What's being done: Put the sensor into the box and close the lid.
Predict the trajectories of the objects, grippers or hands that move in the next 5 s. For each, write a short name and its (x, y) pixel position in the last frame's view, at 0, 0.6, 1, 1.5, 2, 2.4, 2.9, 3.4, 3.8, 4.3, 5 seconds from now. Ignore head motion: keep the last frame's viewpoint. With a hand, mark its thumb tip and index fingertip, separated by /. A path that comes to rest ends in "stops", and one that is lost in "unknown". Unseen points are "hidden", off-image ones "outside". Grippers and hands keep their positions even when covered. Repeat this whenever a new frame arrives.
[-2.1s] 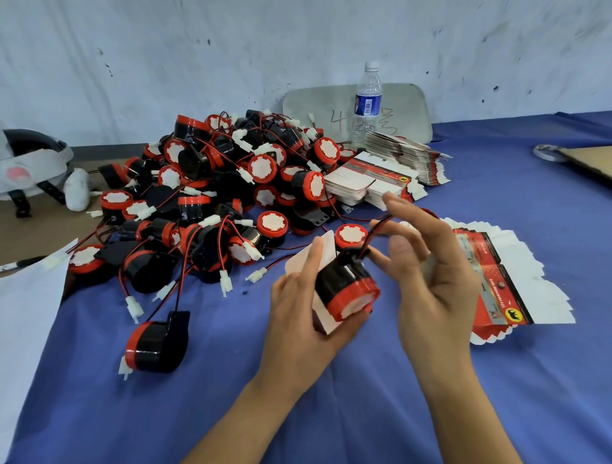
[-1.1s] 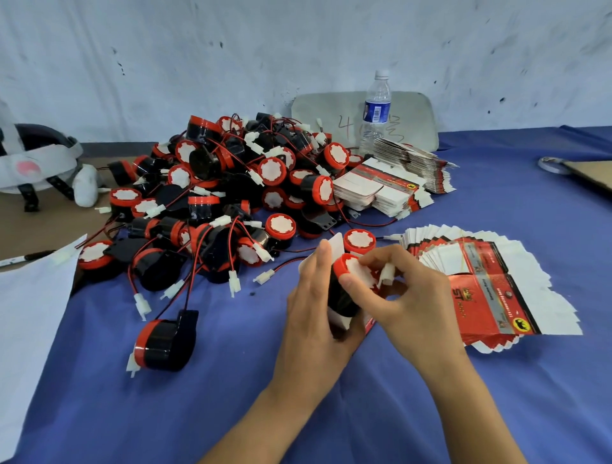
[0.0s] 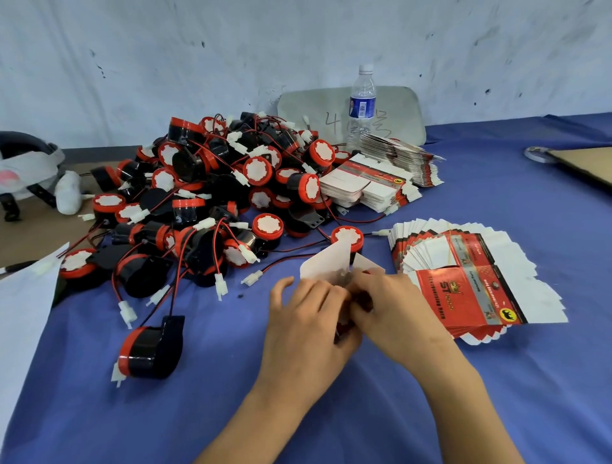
red and black wired sensor: (350, 308) (347, 307) (346, 307) (345, 307) (348, 310) (342, 306) (334, 302) (324, 301) (327, 296) (334, 304) (325, 300)
red and white packaging box: (342, 292) (349, 296) (342, 296) (345, 291) (348, 290) (339, 278) (328, 290) (331, 293) (326, 285) (338, 297) (330, 295)
left hand: (352, 328)/(347, 308) (360, 306)/(346, 311) (361, 312)/(344, 320) (367, 316)/(345, 295) (365, 323)/(356, 298) (360, 312)/(357, 308) (356, 301)/(345, 270) (308, 299)/(325, 243) (312, 284)/(324, 245) (326, 296)/(350, 243) (320, 287)/(283, 224)
right hand: (352, 298)/(339, 293) (358, 258)/(362, 250) (356, 265)/(359, 262) (383, 284)/(370, 293) (372, 295)/(362, 303) (355, 267)/(346, 261) (348, 279)/(335, 280) (331, 303)/(308, 253) (322, 307)/(314, 252) (349, 293)/(338, 266) (366, 286)/(356, 266)

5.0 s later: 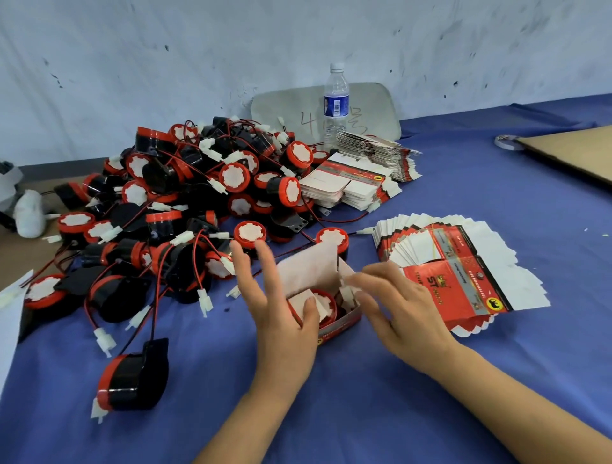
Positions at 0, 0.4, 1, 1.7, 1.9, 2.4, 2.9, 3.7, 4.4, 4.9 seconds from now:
red and black wired sensor: (315, 307) (317, 307) (330, 315) (337, 309) hidden hidden hidden hidden hidden hidden
red and white packaging box: (320, 302) (320, 301) (333, 322) (343, 313) (348, 302) (333, 302) (325, 306) (322, 302) (343, 304) (503, 409)
left hand: (309, 293)/(265, 233) (311, 294)/(290, 238) (322, 297)/(333, 288) (313, 300)/(321, 303) (358, 321)/(370, 308) (353, 318)/(338, 316) (359, 327)/(289, 251) (342, 325)/(298, 257) (321, 305)/(328, 277) (297, 285)/(315, 278)
right hand: (356, 289)/(344, 270) (340, 300)/(327, 292) (337, 290)/(329, 285) (353, 273)/(344, 261) (353, 278)/(347, 268) (336, 296)/(313, 264) (324, 306)/(304, 278) (319, 317)/(299, 273) (331, 336)/(331, 283) unknown

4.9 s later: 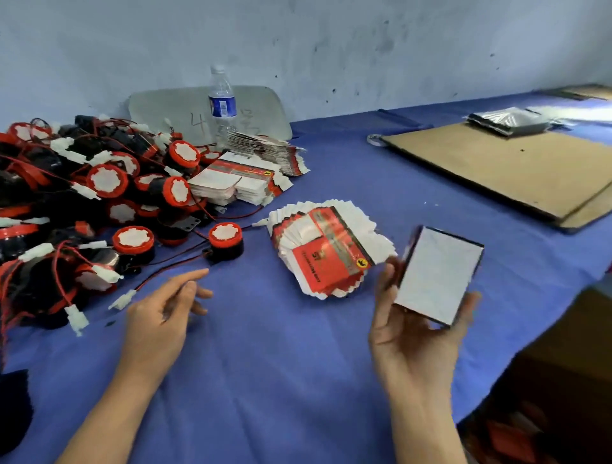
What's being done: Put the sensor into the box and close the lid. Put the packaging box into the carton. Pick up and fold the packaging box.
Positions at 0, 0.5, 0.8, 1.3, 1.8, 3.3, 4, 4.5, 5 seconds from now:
red and white packaging box: (365, 342) (567, 423) hidden hidden hidden hidden hidden hidden hidden
red and white packaging box: (338, 250) (338, 250) (338, 250) (333, 252) (331, 252) (260, 249) (235, 267) (223, 276) (242, 289)
left hand: (189, 281)/(206, 270) (199, 288)/(216, 282) (202, 295)/(221, 291) (203, 296)/(219, 289) (203, 296)/(221, 291) (251, 291)/(268, 255) (214, 299)/(227, 271) (201, 275)/(189, 267) (223, 324)/(225, 262)

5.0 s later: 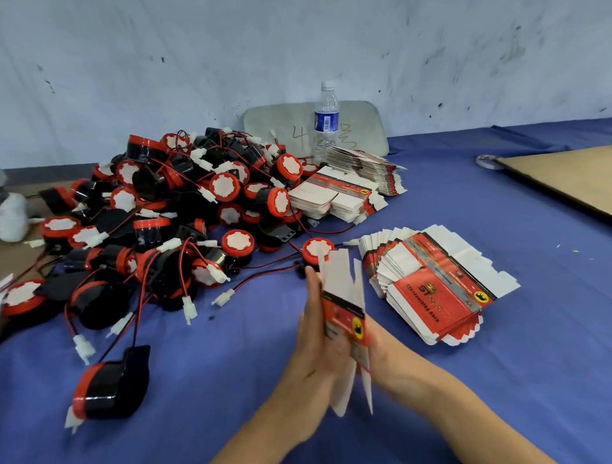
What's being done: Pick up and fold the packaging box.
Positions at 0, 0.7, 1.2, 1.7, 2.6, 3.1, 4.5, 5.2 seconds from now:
red and white packaging box: (344, 322) (328, 298) (323, 298) (357, 317) (348, 296) (342, 302) (329, 305) (332, 305)
left hand: (333, 366)/(320, 282) (332, 312)/(291, 250) (342, 323)/(298, 261) (379, 350)/(344, 273) (315, 309)/(322, 282) (319, 305)/(319, 269) (323, 298)/(329, 288) (310, 300)/(319, 305)
right hand: (326, 305)/(319, 277) (354, 290)/(364, 239) (368, 279)/(355, 241) (400, 288)/(346, 260) (409, 263)/(350, 253) (396, 290)/(354, 253) (344, 289)/(339, 256) (352, 287)/(343, 292)

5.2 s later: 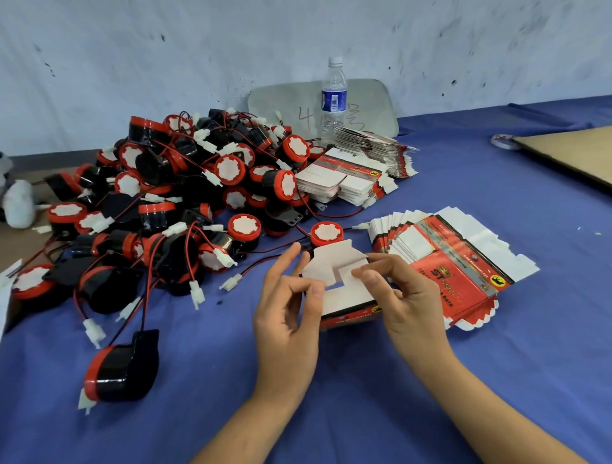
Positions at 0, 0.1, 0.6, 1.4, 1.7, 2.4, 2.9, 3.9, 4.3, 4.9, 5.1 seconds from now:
red and white packaging box: (342, 289) (347, 283) (332, 281) (368, 330) (358, 320) (340, 288) (328, 300) (333, 302) (330, 295) (332, 289) (307, 278)
left hand: (320, 283)/(330, 289) (326, 289)/(331, 288) (383, 313)/(326, 251) (388, 350)/(376, 315) (377, 326)/(335, 283) (307, 277)/(333, 273) (310, 295)/(331, 281) (307, 284)/(332, 274) (299, 277)/(323, 271) (361, 334)/(346, 312) (338, 329)/(320, 315)
right hand: (363, 270)/(353, 276) (373, 260)/(360, 269) (365, 272)/(344, 258) (369, 308)/(346, 278) (354, 304)/(332, 254) (378, 268)/(369, 239) (362, 280)/(346, 232) (363, 284)/(347, 233) (364, 263)/(349, 236) (362, 267)/(360, 312) (372, 257)/(354, 248)

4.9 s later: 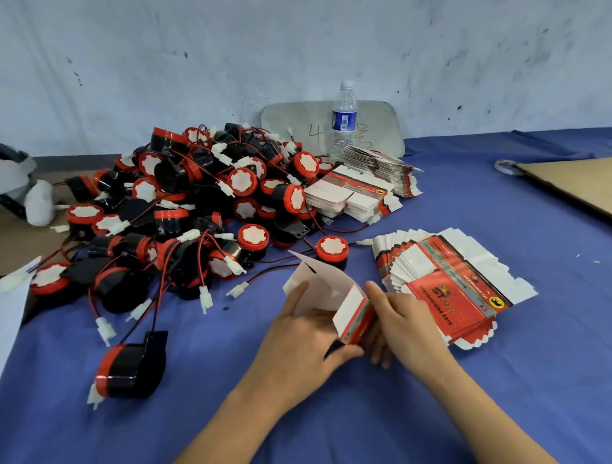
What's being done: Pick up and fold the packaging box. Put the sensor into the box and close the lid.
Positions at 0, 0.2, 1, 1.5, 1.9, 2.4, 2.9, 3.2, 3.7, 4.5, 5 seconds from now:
red and white packaging box: (335, 301) (312, 290) (315, 300) (308, 276) (297, 283) (306, 278) (310, 284) (313, 283) (316, 281) (307, 279) (304, 269)
red and black wired sensor: (332, 253) (332, 253) (371, 240) (360, 214) (304, 267) (303, 290) (300, 290) (303, 291) (306, 289) (310, 289) hidden
left hand: (361, 346)/(348, 324) (339, 341)/(322, 327) (340, 316)/(287, 238) (325, 307)/(261, 241) (321, 308)/(255, 245) (322, 307)/(292, 247) (309, 291)/(293, 301) (304, 293)/(302, 292) (312, 291)/(301, 278) (318, 295)/(314, 250) (306, 297)/(313, 265)
right hand: (365, 282)/(361, 325) (374, 273)/(357, 263) (362, 217)/(363, 222) (344, 223)/(369, 185) (283, 276)/(296, 247) (309, 275)/(293, 268) (368, 237)/(392, 212) (387, 221)/(394, 193) (342, 230)/(360, 258) (323, 258)/(327, 250) (315, 279)/(317, 285)

